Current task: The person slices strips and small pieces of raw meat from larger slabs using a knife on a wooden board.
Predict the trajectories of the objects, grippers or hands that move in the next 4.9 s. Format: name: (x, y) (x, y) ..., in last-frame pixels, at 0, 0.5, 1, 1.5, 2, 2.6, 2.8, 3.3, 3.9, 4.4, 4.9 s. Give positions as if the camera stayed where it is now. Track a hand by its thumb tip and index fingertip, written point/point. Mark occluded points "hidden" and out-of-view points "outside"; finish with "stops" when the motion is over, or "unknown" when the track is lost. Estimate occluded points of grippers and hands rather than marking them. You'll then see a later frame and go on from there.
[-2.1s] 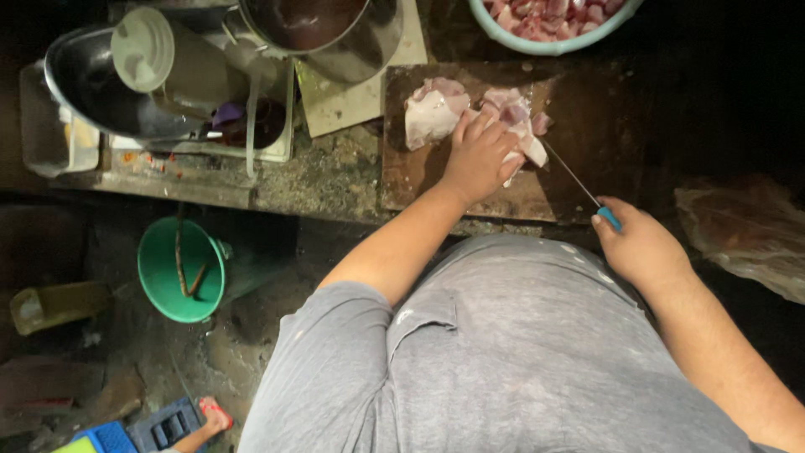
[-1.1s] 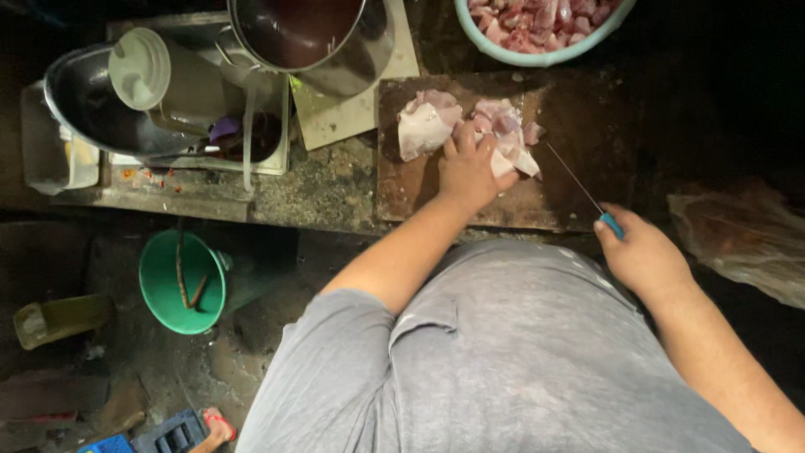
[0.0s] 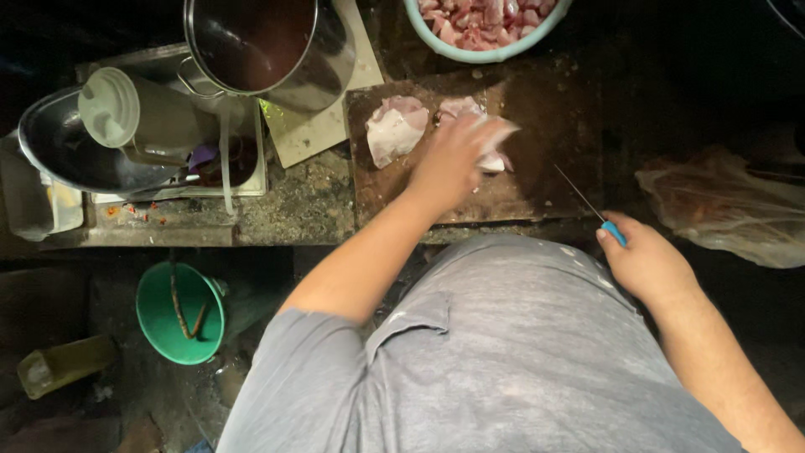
blue-handled knife: (594, 209) (600, 210) (577, 204) (559, 196) (562, 198) (566, 198) (564, 197) (517, 199) (486, 192) (534, 221) (554, 206)
long pork slab with skin: (494, 141) (541, 103) stops
thin fatty meat strip: hidden hidden hidden hidden hidden hidden (492, 127) (477, 152) (471, 167) (476, 162) (481, 157)
left hand: (470, 174)/(497, 128) (524, 139)/(534, 119) (441, 185)/(447, 165) (449, 128)/(451, 113) (437, 124)/(444, 118) (461, 108)/(459, 98) (474, 155)/(478, 148) (467, 182)/(459, 172) (453, 194)/(456, 189) (450, 183)/(451, 161) (472, 164)/(478, 147)
right hand: (598, 232)/(606, 214) (607, 236)/(611, 218) (587, 229)/(595, 209) (570, 223)/(577, 202) (573, 226)/(577, 206) (577, 226)/(584, 207) (576, 222)/(578, 205) (537, 222)/(536, 210) (503, 206)/(505, 197) (562, 246)/(560, 235) (570, 235)/(568, 223)

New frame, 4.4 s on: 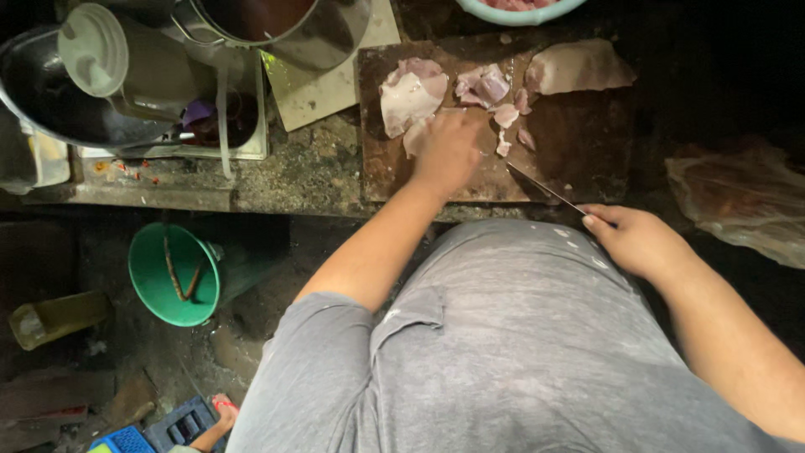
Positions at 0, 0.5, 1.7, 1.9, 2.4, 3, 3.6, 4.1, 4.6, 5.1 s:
blue-handled knife: (560, 196) (585, 181) (501, 145) (526, 172) (542, 185) (600, 191) (601, 194) (598, 188) (543, 160) (544, 166)
thin fatty meat strip: (504, 130) (510, 124) (494, 143) (494, 137) (505, 149) (530, 145) hidden hidden hidden hidden
left hand: (473, 151)/(477, 126) (500, 131)/(508, 112) (488, 150)/(479, 149) (486, 150)/(478, 149) (475, 143)/(469, 144) (531, 161)/(533, 129) (526, 105)/(528, 99) (496, 128)/(495, 124) (504, 133)/(498, 131) (486, 131)/(485, 125)
right hand: (589, 224)/(586, 212) (601, 213)/(598, 200) (522, 167)/(518, 165) (547, 191)/(545, 185) (560, 204)/(560, 189) (612, 218)/(614, 207) (615, 221)/(615, 208) (608, 213)/(609, 199) (564, 186)/(562, 179) (568, 194)/(568, 185)

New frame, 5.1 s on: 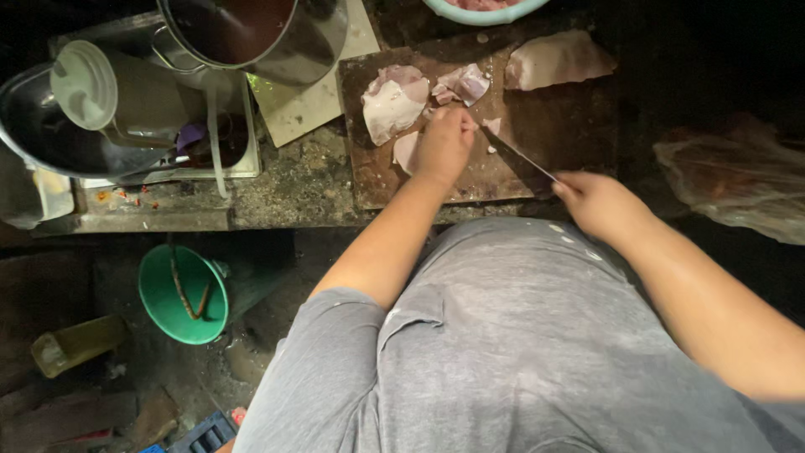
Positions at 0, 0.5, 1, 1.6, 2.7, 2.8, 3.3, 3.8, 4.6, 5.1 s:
blue-handled knife: (528, 161) (571, 187) (575, 182) (566, 182) (489, 156) (512, 157) (499, 147) (497, 140) (563, 173) (577, 170)
left hand: (468, 130)/(466, 124) (505, 122)/(506, 115) outside (446, 129)/(450, 126) (449, 156)/(453, 146) (447, 155)/(448, 141) (453, 125)/(449, 126) (445, 117)/(441, 118) (456, 119)/(458, 110) outside
right hand: (554, 187)/(555, 178) (593, 209)/(593, 199) (594, 201)/(594, 190) (587, 203)/(585, 191) (512, 161)/(516, 155) (532, 169)/(533, 159) (524, 162)/(534, 167) (519, 159)/(539, 163) (583, 190)/(594, 192) (594, 192)/(609, 186)

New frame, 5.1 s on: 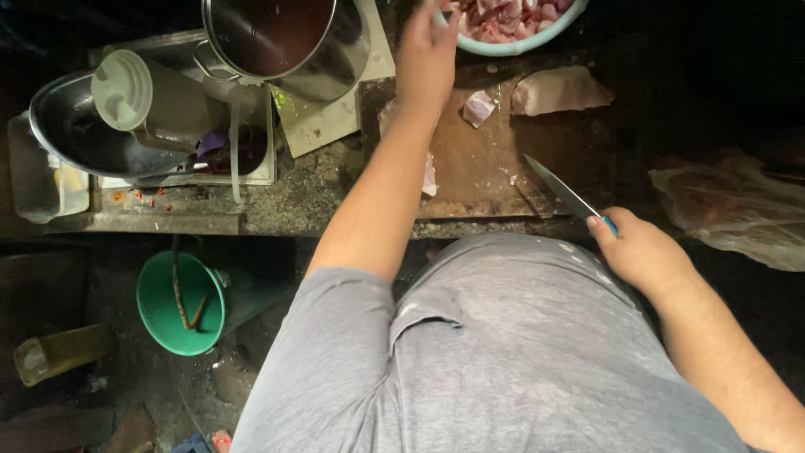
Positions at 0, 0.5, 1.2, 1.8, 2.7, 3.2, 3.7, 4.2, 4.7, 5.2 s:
blue-handled knife: (575, 199) (566, 202) (557, 193) (550, 190) (526, 208) (566, 198) (551, 201) (525, 192) (502, 183) (522, 199)
pink meat chunk: (478, 108) (485, 124) (489, 167) (486, 150) (472, 174) (475, 172) (479, 173) (476, 171) (475, 172) (475, 177)
left hand: (458, 31)/(451, 22) (482, 134)/(478, 119) (489, 183)/(495, 153) (480, 154)/(473, 145) (445, 145)/(444, 146) (476, 168)/(465, 158) (487, 172)/(480, 160) (478, 176)/(465, 170) stops
right hand: (591, 220)/(605, 215) (580, 223)/(593, 217) (565, 219)/(574, 207) (564, 215)/(563, 203) (547, 224)/(543, 210) (584, 222)/(583, 211) (568, 224)/(567, 211) (542, 212)/(554, 207) (520, 204)/(536, 209) (542, 219)/(562, 220)

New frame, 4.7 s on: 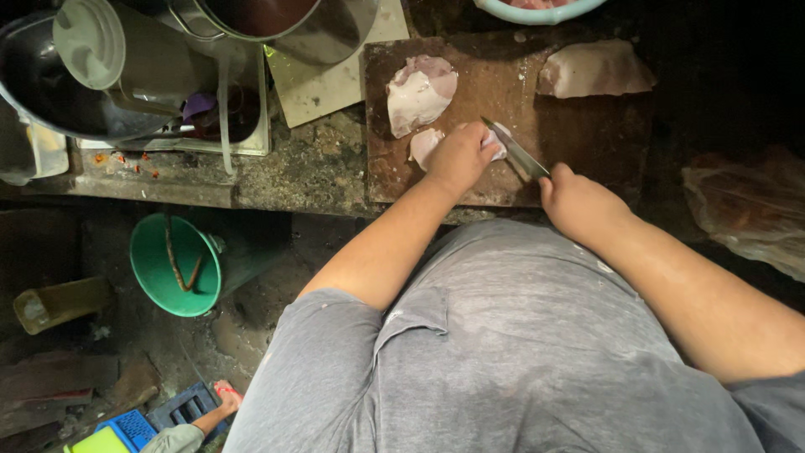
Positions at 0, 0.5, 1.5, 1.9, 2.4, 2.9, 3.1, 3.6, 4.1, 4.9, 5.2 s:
blue-handled knife: (525, 156) (544, 174) (534, 160) (513, 142) (529, 157) (545, 172) (541, 171) (550, 163) (523, 161) (549, 187) (553, 183)
left hand: (497, 147)/(483, 141) (495, 148)/(480, 145) (486, 139)/(484, 130) (483, 140)/(482, 131) (482, 140)/(483, 131) (477, 144)/(470, 141) (481, 146)/(477, 139) (481, 145)/(477, 137) (490, 142)/(484, 139) (491, 121)/(486, 115) (534, 121)/(544, 113)
right hand: (542, 181)/(559, 187) (564, 198)/(585, 201) (558, 191)/(581, 194) (532, 167)/(550, 169) (541, 182)/(563, 182) (567, 200)/(586, 204) (561, 195)/(580, 199) (563, 199)/(565, 168) (545, 194)/(534, 157) (574, 217)/(560, 179) (578, 217)/(564, 179)

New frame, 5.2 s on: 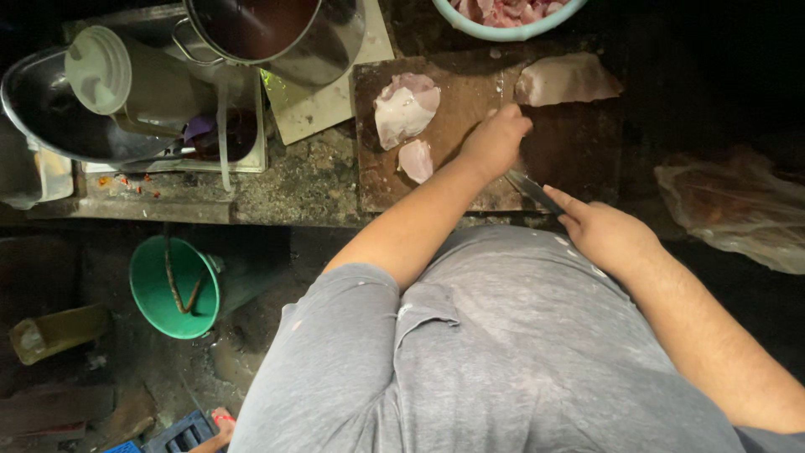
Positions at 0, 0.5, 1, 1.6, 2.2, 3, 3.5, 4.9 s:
blue-handled knife: (537, 193) (541, 182) (545, 188) (545, 184) (558, 167) (517, 158) (482, 128) (544, 167)
small pale fatty meat piece: (415, 161) (415, 161) (415, 161) (429, 168) (491, 130) (485, 132) (481, 132) (440, 129)
left hand: (518, 136)/(527, 129) (516, 4)/outside (412, 120)/(412, 108) (436, 167)/(423, 155) (482, 134)/(472, 113) (494, 155)/(488, 145) (487, 157)/(484, 144) (478, 154)/(488, 133)
right hand: (563, 223)/(547, 188) (568, 212)/(553, 179) (565, 214)/(563, 189) (550, 204)/(552, 181) (566, 193)/(580, 186) (535, 190)/(548, 195) (506, 161)/(514, 161) (562, 208)/(555, 169)

